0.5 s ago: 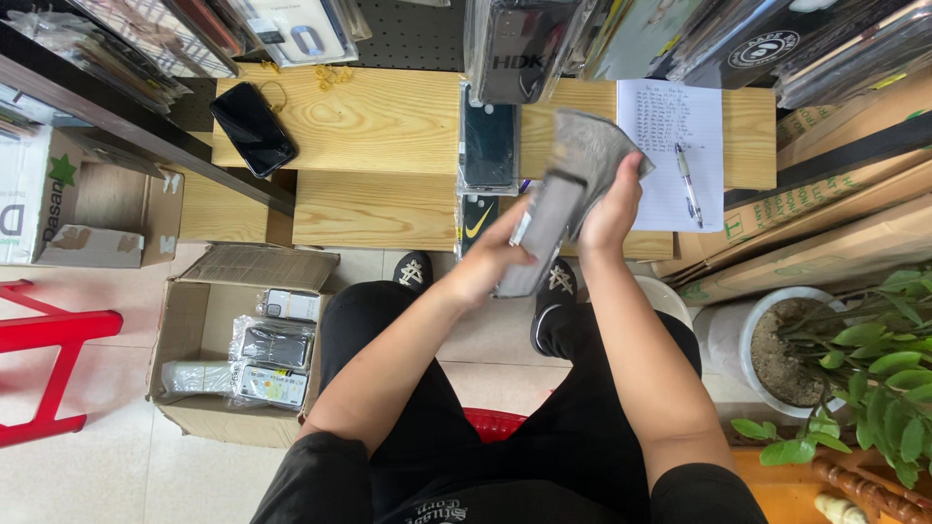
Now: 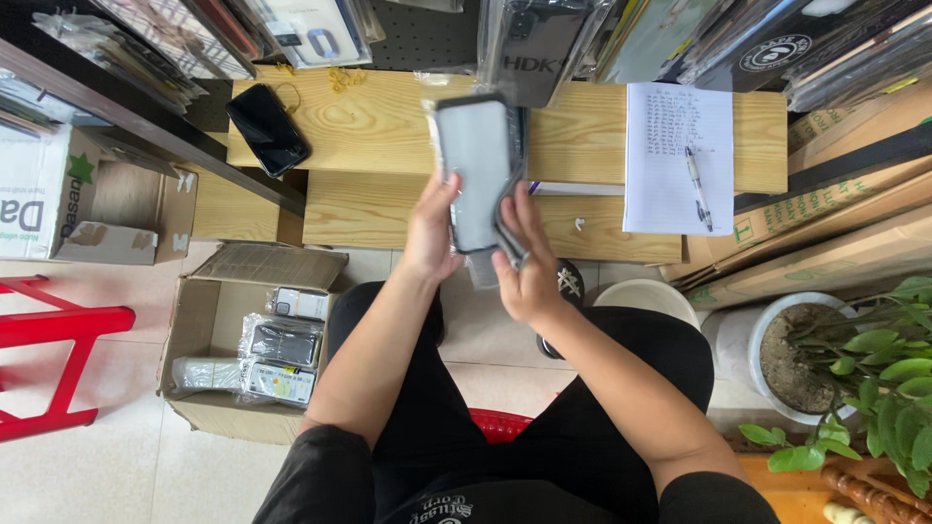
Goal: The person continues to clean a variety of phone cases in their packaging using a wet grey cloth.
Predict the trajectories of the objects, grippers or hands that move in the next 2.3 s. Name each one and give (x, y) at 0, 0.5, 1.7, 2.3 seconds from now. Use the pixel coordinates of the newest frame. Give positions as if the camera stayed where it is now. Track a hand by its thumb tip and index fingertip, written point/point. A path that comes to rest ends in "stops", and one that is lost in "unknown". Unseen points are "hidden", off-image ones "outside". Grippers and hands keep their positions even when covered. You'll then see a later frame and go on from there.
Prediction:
black-rimmed translucent phone case in plastic packaging: (475, 172) (543, 225) (562, 245) (522, 242)
grey cleaning cloth: (504, 242) (597, 160) (582, 182) (603, 193)
left hand: (460, 176)/(458, 145) (537, 237)/(541, 200) (565, 256)/(574, 215) (530, 234)/(534, 186)
right hand: (503, 254)/(507, 205) (607, 186)/(600, 144) (586, 204)/(584, 150) (617, 216)/(585, 181)

